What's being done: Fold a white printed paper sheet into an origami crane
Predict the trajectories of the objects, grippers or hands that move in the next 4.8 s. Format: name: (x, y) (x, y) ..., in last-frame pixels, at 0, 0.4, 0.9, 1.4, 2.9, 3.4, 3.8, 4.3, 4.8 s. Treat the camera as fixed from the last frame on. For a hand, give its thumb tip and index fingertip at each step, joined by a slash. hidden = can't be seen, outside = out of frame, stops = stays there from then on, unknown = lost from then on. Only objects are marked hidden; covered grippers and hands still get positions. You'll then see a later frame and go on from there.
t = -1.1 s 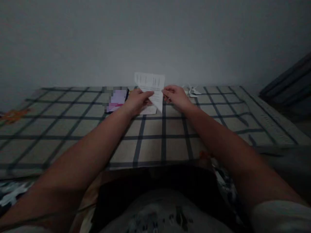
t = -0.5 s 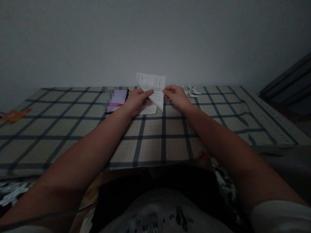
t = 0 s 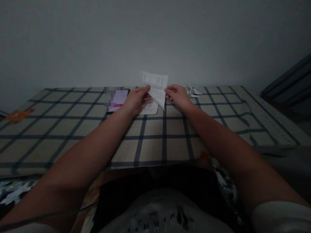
white printed paper sheet with diagonal fold: (156, 86) (156, 86) (156, 86) (155, 86) (149, 83) (149, 83) (150, 80) (146, 77) (149, 77)
left hand: (151, 84)/(150, 90) (149, 84)/(148, 89) (147, 84)/(145, 88) (143, 83)/(141, 86) (155, 92)/(155, 90) (156, 92)/(155, 91) (158, 97)/(156, 99) (155, 93)/(151, 96) (159, 97)/(154, 101)
right hand: (165, 90)/(165, 92) (164, 90)/(165, 92) (164, 90)/(165, 92) (164, 90)/(165, 92) (162, 85)/(161, 87) (159, 93)/(162, 96) (160, 92)/(163, 94) (157, 96)/(159, 98) (159, 94)/(161, 97)

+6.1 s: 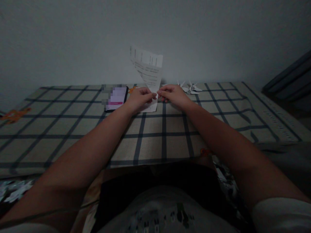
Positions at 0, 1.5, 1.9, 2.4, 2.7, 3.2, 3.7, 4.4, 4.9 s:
white printed paper sheet with diagonal fold: (149, 68) (148, 70) (147, 68) (144, 73) (149, 75) (152, 78) (151, 79) (150, 77) (154, 76)
left hand: (157, 95)/(152, 99) (159, 98)/(156, 100) (158, 96)/(155, 97) (153, 89)/(150, 92) (155, 92)/(153, 92) (158, 97)/(157, 95) (158, 96)/(158, 95) (156, 90)/(154, 92) (156, 92)/(151, 97)
right hand: (157, 92)/(157, 94) (157, 92)/(158, 96) (157, 93)/(158, 96) (155, 99)/(157, 101) (157, 88)/(159, 93) (161, 82)/(162, 88) (162, 83)/(161, 87) (156, 90)/(158, 95) (160, 88)/(161, 92)

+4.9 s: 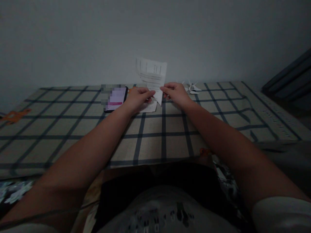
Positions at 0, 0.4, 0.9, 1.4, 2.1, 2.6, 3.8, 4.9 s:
white printed paper sheet with diagonal fold: (153, 76) (148, 72) (151, 70) (152, 68) (151, 68) (154, 68) (153, 74) (155, 75)
right hand: (160, 88)/(161, 92) (157, 90)/(158, 94) (159, 89)/(161, 95) (158, 92)/(161, 95) (157, 94)/(159, 96) (157, 93)/(160, 97) stops

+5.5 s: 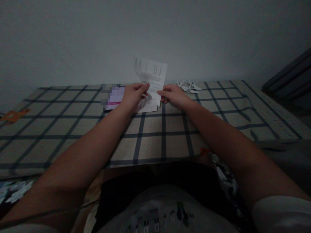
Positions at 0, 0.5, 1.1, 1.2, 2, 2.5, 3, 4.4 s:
white printed paper sheet with diagonal fold: (153, 76) (154, 79) (155, 78) (155, 79) (156, 81) (157, 82) (155, 82) (155, 78)
left hand: (151, 83)/(147, 92) (151, 86)/(148, 91) (149, 84)/(148, 89) (150, 84)/(148, 88) (150, 84)/(146, 89) (143, 79)/(143, 83) (147, 82)/(146, 87) (140, 71)/(143, 77)
right hand: (157, 92)/(159, 95) (161, 84)/(162, 88) (161, 82)/(163, 88) (161, 81)/(163, 87) (162, 83)/(163, 87) (164, 83)/(165, 87) (162, 84)/(163, 88) (164, 78)/(166, 84)

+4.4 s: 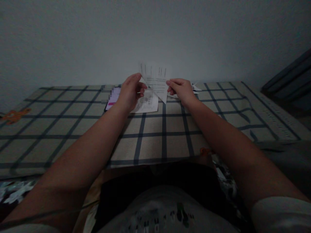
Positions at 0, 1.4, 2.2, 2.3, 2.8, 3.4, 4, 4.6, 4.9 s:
white printed paper sheet with diagonal fold: (156, 79) (163, 80) (162, 75) (162, 75) (160, 82) (154, 82) (153, 86) stops
left hand: (141, 72)/(143, 78) (150, 92)/(153, 81) (151, 83)/(150, 89) (152, 84)/(151, 89) (157, 96)/(157, 95) (157, 97)/(157, 95) stops
right hand: (165, 79)/(166, 85) (170, 77)/(171, 80) (166, 77)/(167, 82) (166, 77)/(167, 81) (163, 80)/(166, 77) (161, 81)/(163, 86) (159, 86)/(162, 89) stops

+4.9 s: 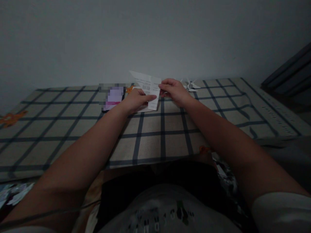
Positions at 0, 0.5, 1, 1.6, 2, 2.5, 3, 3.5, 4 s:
white printed paper sheet with diagonal fold: (149, 85) (150, 86) (151, 87) (147, 86) (146, 84) (143, 82) (144, 83) (142, 80) (141, 78)
left hand: (157, 98)/(156, 95) (157, 98)/(156, 96) (157, 100)/(157, 97) (156, 96)/(155, 94) (155, 94)/(155, 93) (154, 90)/(154, 91) (155, 93)/(154, 91) (153, 90)/(152, 90) (154, 92)/(151, 91)
right hand: (157, 85)/(160, 86) (158, 81)/(160, 85) (159, 78)/(163, 84) (156, 87)/(160, 89) (155, 88)/(157, 92) (154, 88)/(157, 92) (156, 90)/(157, 93) (155, 91)/(156, 94) (154, 93)/(155, 95)

